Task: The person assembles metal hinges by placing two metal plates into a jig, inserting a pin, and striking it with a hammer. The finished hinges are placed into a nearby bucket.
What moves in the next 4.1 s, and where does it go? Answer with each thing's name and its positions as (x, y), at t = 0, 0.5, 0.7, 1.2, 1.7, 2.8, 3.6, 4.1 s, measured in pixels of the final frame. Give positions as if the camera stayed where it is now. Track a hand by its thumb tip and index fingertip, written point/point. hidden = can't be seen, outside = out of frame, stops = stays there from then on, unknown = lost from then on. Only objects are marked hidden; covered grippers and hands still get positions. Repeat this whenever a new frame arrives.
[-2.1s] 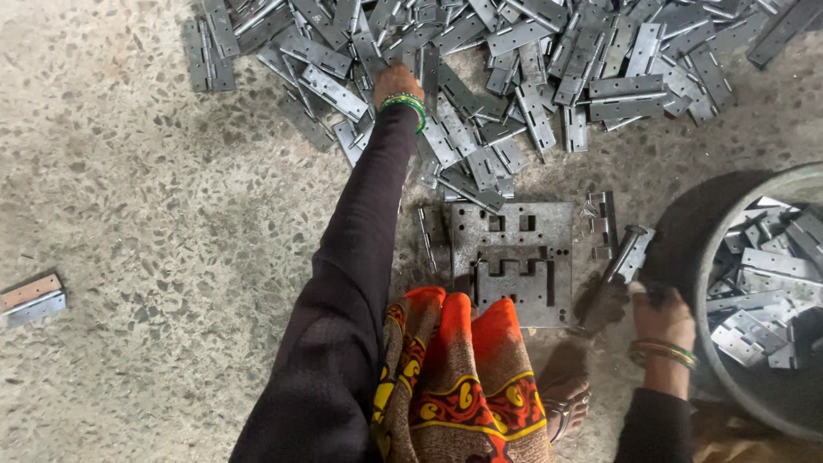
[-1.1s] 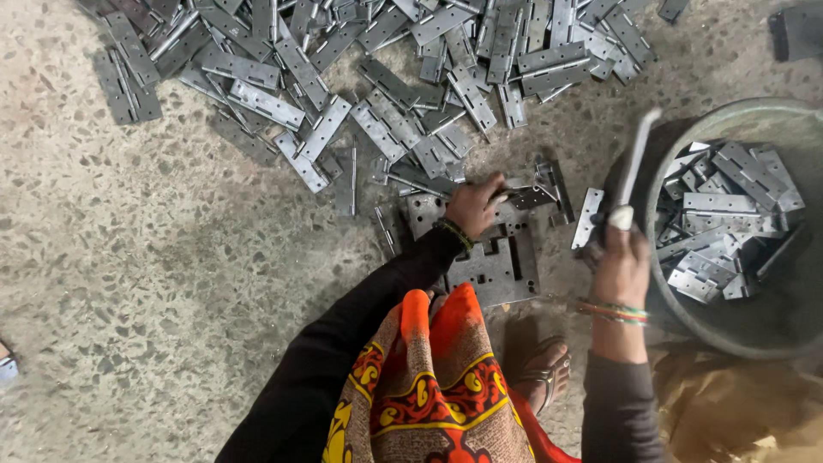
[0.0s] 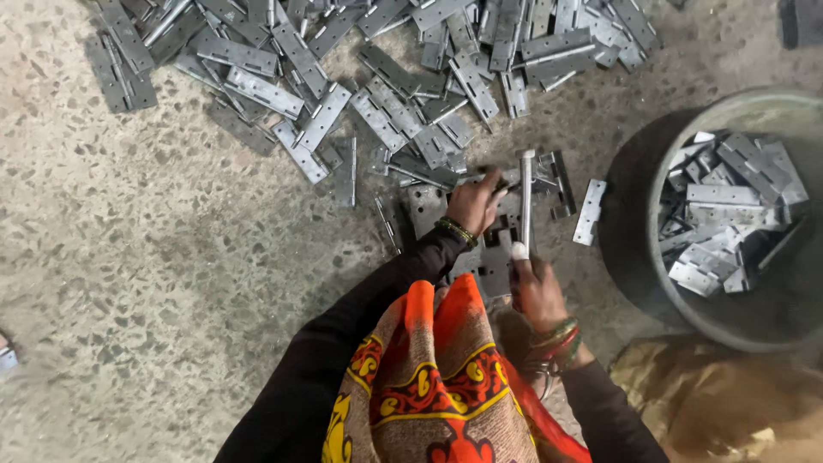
metal hammer: (526, 212) (594, 180) (518, 198) (535, 189) (620, 157) (543, 211) (534, 206) (534, 206)
steel butt hinge: (517, 185) (521, 181) (510, 183) (515, 184) (517, 189) (511, 205) (508, 219) (723, 211)
left hand: (503, 189)/(503, 168) (506, 190)/(504, 169) (504, 193)/(503, 168) (507, 196)/(508, 173) (499, 196)/(511, 165) (510, 212)/(510, 189) (502, 216)/(497, 198) (392, 123)/(359, 114)
right hand: (542, 236)/(536, 245) (574, 251)/(564, 264) (534, 245)/(523, 262) (559, 235)/(561, 244) (598, 230)/(586, 232) (524, 255)/(559, 223) (536, 232)/(529, 230) (754, 217)/(741, 199)

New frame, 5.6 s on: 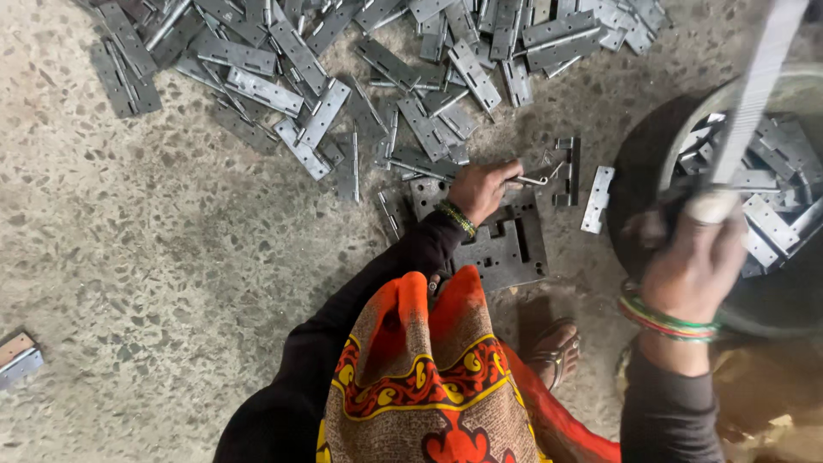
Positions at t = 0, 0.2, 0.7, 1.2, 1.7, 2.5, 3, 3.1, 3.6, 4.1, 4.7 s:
metal hammer: (748, 109) (759, 237) (785, 268) (705, 142) (572, 172) (657, 149) (554, 176) (751, 152) (555, 172) (553, 183) (544, 191)
left hand: (511, 179)/(516, 170) (510, 180)/(520, 173) (505, 179)/(516, 172) (511, 185)/(524, 176) (512, 182)/(520, 177) (510, 174)/(517, 171) (506, 177)/(520, 168) (505, 172)/(518, 167) (511, 166)/(516, 163) (502, 165)/(519, 153) (503, 167)/(511, 160)
right hand: (691, 217)/(672, 213) (672, 243)/(656, 226) (761, 276)/(721, 264) (658, 249)/(632, 251) (582, 235)/(568, 249) (639, 234)/(618, 230) (553, 230)/(545, 242) (692, 234)/(663, 226) (566, 224)/(558, 245) (547, 217)/(545, 233) (538, 228)/(543, 239)

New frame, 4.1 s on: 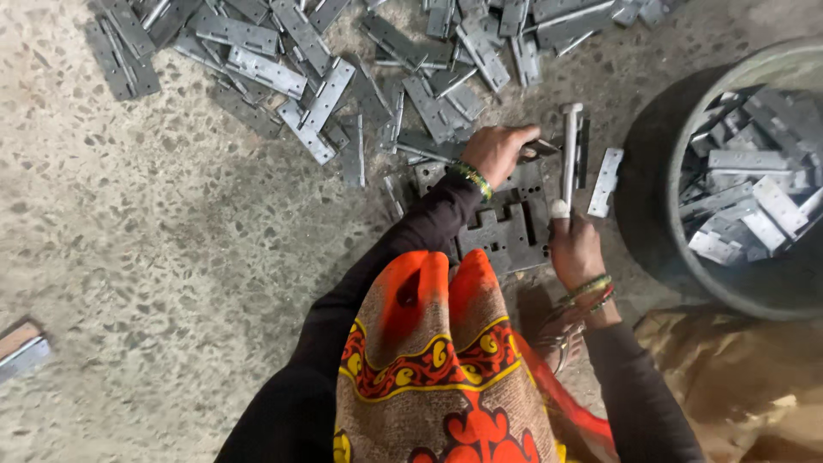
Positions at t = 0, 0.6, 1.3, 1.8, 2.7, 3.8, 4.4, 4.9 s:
metal hammer: (568, 162) (560, 170) (551, 173) (565, 161) (616, 135) (557, 160) (564, 182) (565, 163)
left hand: (514, 142)/(533, 130) (515, 145)/(524, 137) (510, 144)/(528, 137) (512, 148)/(528, 138) (522, 146)/(528, 142) stops
right hand: (561, 197)/(558, 215) (551, 209)/(556, 220) (560, 216)/(556, 233) (567, 212)/(574, 227) (618, 210)/(598, 221) (564, 220)/(565, 236) (567, 218)/(565, 238) (571, 212)/(578, 220)

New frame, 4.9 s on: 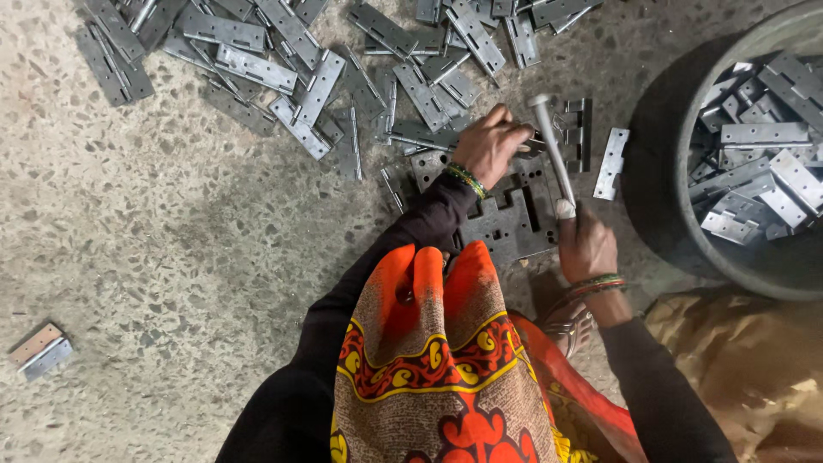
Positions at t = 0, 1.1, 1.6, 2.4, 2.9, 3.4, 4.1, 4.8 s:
metal hammer: (553, 154) (549, 190) stops
steel butt hinge: (536, 140) (551, 184) hidden hidden hidden hidden hidden hidden
steel butt hinge: (319, 87) (319, 87) (319, 87) (386, 142) (480, 176) (478, 177) (433, 42) outside
left hand: (517, 139)/(523, 134) (535, 189)/(522, 176) (394, 120)/(387, 106) (402, 143)/(407, 137) (483, 195)/(485, 175) (486, 197)/(484, 180) (431, 71)/(417, 47) (323, 131)/(334, 125)
right hand: (571, 202)/(579, 209) (542, 208)/(565, 193) (673, 194)/(709, 189) (528, 199)/(537, 178) (490, 220)/(489, 204) (494, 220)/(494, 203) (522, 208)/(513, 180) (576, 226)/(598, 213)

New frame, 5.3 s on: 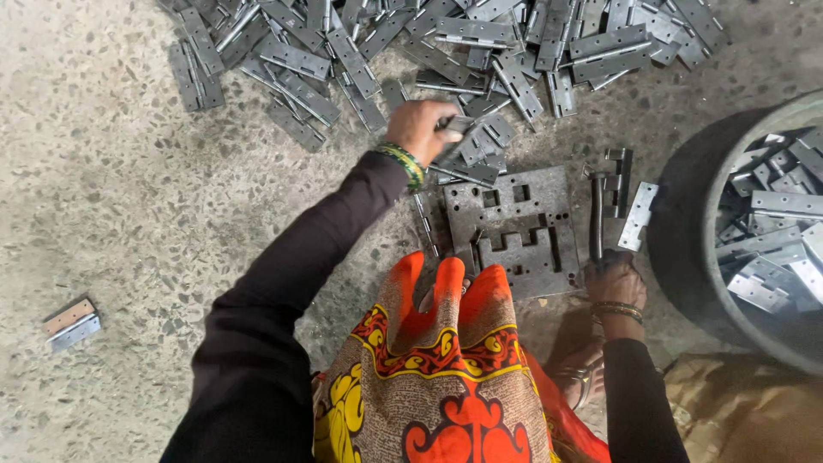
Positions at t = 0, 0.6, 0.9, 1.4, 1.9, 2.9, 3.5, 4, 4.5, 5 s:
metal hammer: (597, 225) outside (764, 148) (702, 153) (630, 179) (640, 183) (698, 205) (750, 217) (642, 219) (629, 226)
steel butt hinge: (453, 125) (577, 177) (581, 180) (583, 189) (581, 191) (575, 189) (571, 191) (562, 190) (553, 188) (556, 227)
left hand: (460, 135)/(457, 127) (555, 184)/(567, 170) (552, 183)/(569, 177) (550, 181)/(567, 175) (551, 181)/(569, 175) (552, 186)/(558, 176) (551, 190)/(557, 180) (546, 188)/(551, 177) (552, 196)/(552, 183) (563, 232)/(550, 216)
right hand: (589, 267)/(621, 262) (732, 249)/(712, 230) (684, 274)/(696, 241) (674, 239)/(653, 249) (615, 244)/(600, 264) (600, 244)/(592, 256) (620, 256)/(609, 254) (652, 249)/(628, 250) (631, 256)/(637, 261) (553, 254)/(569, 232)

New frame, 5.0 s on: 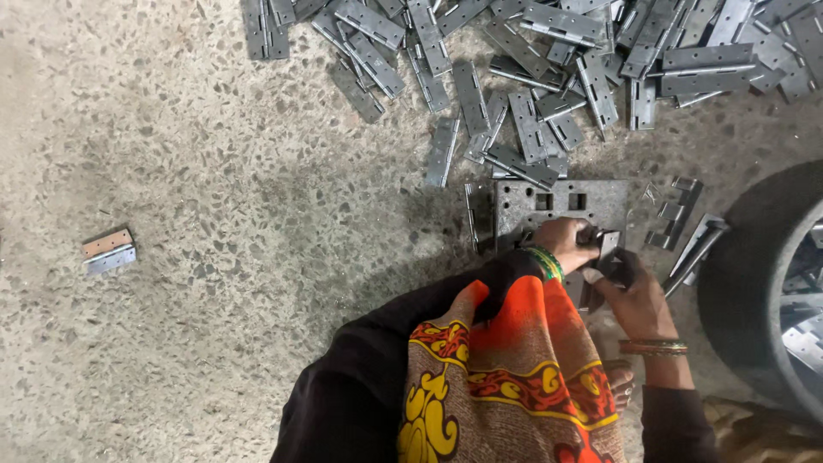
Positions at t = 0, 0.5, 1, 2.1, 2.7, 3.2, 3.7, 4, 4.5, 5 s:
dark steel butt hinge: (477, 216) (477, 216) (500, 194) (667, 219) (613, 237) (566, 221) (548, 257) (538, 250) (543, 249) (554, 261)
steel butt hinge: (562, 123) (562, 123) (562, 123) (562, 123) (562, 123) (562, 123) (562, 123) (562, 123) (572, 103) (625, 173)
left hand: (603, 253)/(591, 232) (456, 186)/(450, 174) (482, 206)/(465, 174) (566, 199)/(574, 193) (551, 223)/(554, 219) (564, 235)/(560, 230) (509, 153)/(502, 128) (566, 137)/(583, 125) (563, 120)/(584, 117) (605, 157)/(589, 141)
right hand: (591, 276)/(610, 255) (745, 263)/(747, 252) (750, 262)/(774, 246) (632, 262)/(627, 241) (606, 246)/(585, 260) (556, 254)/(553, 246) (564, 257)/(573, 236) (555, 261)/(561, 240) (559, 258)/(567, 235) (581, 236)/(637, 212)

